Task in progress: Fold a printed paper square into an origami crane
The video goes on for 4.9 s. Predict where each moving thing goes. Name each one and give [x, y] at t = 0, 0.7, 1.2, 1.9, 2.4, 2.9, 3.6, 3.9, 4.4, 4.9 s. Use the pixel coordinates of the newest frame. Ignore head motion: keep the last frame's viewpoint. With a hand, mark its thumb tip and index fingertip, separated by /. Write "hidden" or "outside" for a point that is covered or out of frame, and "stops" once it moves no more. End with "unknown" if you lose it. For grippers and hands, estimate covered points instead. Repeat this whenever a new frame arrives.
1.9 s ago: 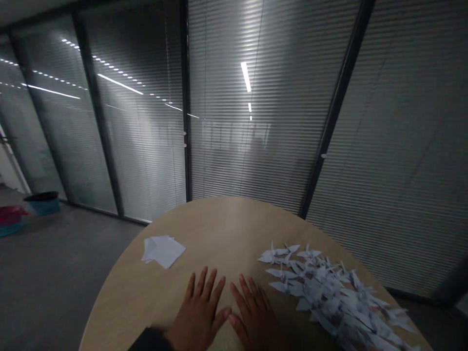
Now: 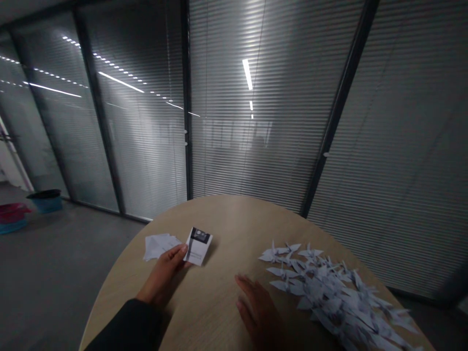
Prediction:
printed paper square: [198, 247] [245, 286] [242, 311] [234, 289] [234, 297] [228, 288] [232, 289] [236, 294] [243, 303] [241, 301]
left hand: [190, 245]/[196, 251] [222, 262]/[238, 281] [241, 294]/[235, 294] [236, 291]/[233, 281] [237, 292]/[241, 293] [231, 283]/[235, 285] [238, 291]/[242, 294] [242, 297]/[247, 302] [243, 297]/[250, 312] [248, 309]/[245, 314]
right hand: [242, 303]/[235, 281] [256, 279]/[252, 283] [248, 288]/[250, 265] [250, 288]/[245, 270] [248, 293]/[240, 277] [246, 312]/[238, 310] [241, 305]/[243, 309] [247, 296]/[247, 300] [247, 293]/[250, 296] [248, 294]/[246, 290]

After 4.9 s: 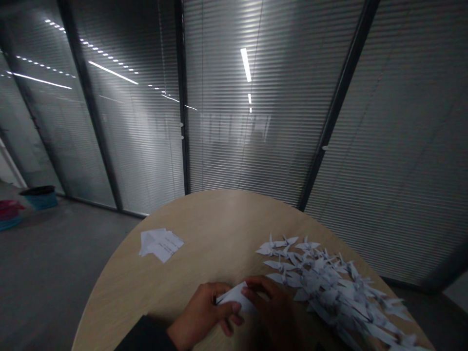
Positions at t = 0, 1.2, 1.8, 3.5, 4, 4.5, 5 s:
printed paper square: [237, 297] [237, 299] [237, 300] [232, 297] [232, 294] [233, 287] [234, 282]
left hand: [245, 304]/[242, 308] [244, 302]/[243, 316] [244, 302]/[243, 317] [228, 272]/[221, 286] [235, 281]/[231, 300] [238, 285]/[235, 304] [239, 286]/[241, 308]

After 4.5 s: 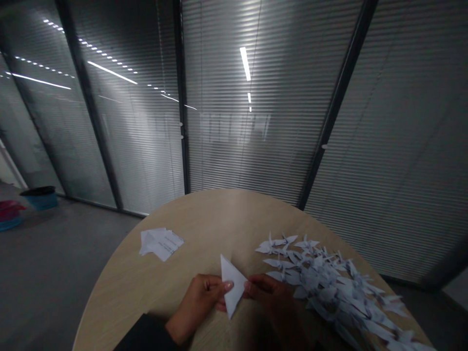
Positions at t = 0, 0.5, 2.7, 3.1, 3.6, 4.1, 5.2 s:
printed paper square: [232, 285] [233, 280] [241, 271] [242, 268] [234, 279] [226, 269] [232, 277]
left hand: [237, 282]/[234, 301] [237, 284]/[240, 305] [237, 286]/[234, 313] [237, 286]/[230, 313] [237, 282]/[234, 295] [229, 270]/[225, 286] [228, 269]/[224, 287]

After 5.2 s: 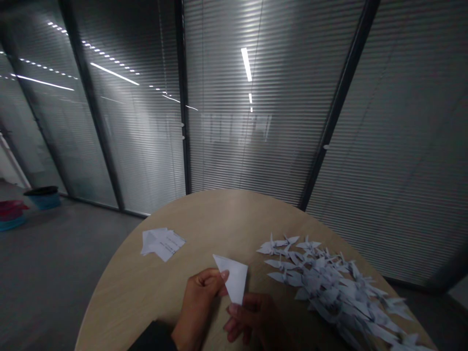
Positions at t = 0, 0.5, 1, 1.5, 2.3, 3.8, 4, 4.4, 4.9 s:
printed paper square: [234, 278] [240, 287] [237, 291] [238, 294] [236, 290] [230, 295] [230, 298] [234, 307] [240, 308]
left hand: [230, 270]/[226, 287] [235, 275]/[231, 289] [225, 266]/[222, 281] [206, 250]/[210, 261] [229, 271]/[231, 279] [233, 281]/[237, 291] unknown
right hand: [226, 304]/[225, 315] [230, 295]/[226, 302] [227, 301]/[226, 309] [228, 303]/[229, 314] [243, 289]/[242, 297] [239, 316]/[234, 314] [240, 316]/[235, 318] [243, 302]/[245, 304] [244, 302]/[248, 298]

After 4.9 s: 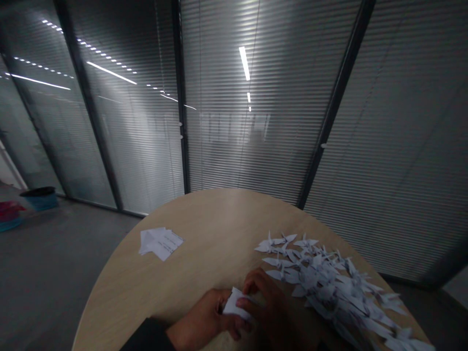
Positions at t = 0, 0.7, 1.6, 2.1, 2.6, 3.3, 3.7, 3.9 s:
printed paper square: [236, 305] [237, 310] [236, 308] [236, 291] [230, 290] [225, 300] stops
left hand: [254, 325]/[256, 323] [246, 330]/[254, 331] [246, 324]/[250, 328] [236, 287]/[226, 274] [232, 277]/[226, 277] [228, 272]/[226, 275] [228, 270]/[225, 272] [225, 268]/[223, 274]
right hand: [241, 299]/[245, 295] [240, 298]/[242, 300] [240, 294]/[243, 299] [246, 281]/[248, 288] [243, 289]/[247, 298] [240, 297]/[245, 303] stops

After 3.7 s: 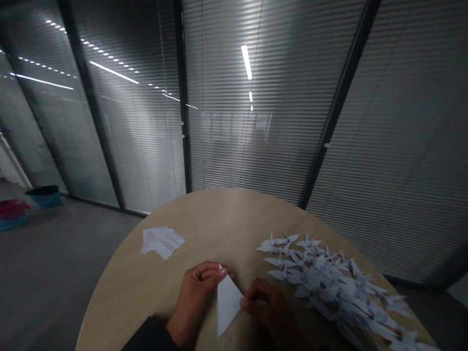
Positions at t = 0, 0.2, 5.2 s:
printed paper square: [227, 300] [228, 301] [237, 276]
left hand: [231, 270]/[227, 272] [229, 268]/[225, 274] [236, 276]/[231, 292]
right hand: [243, 301]/[248, 306] [243, 299]/[248, 304] [247, 277]/[250, 289]

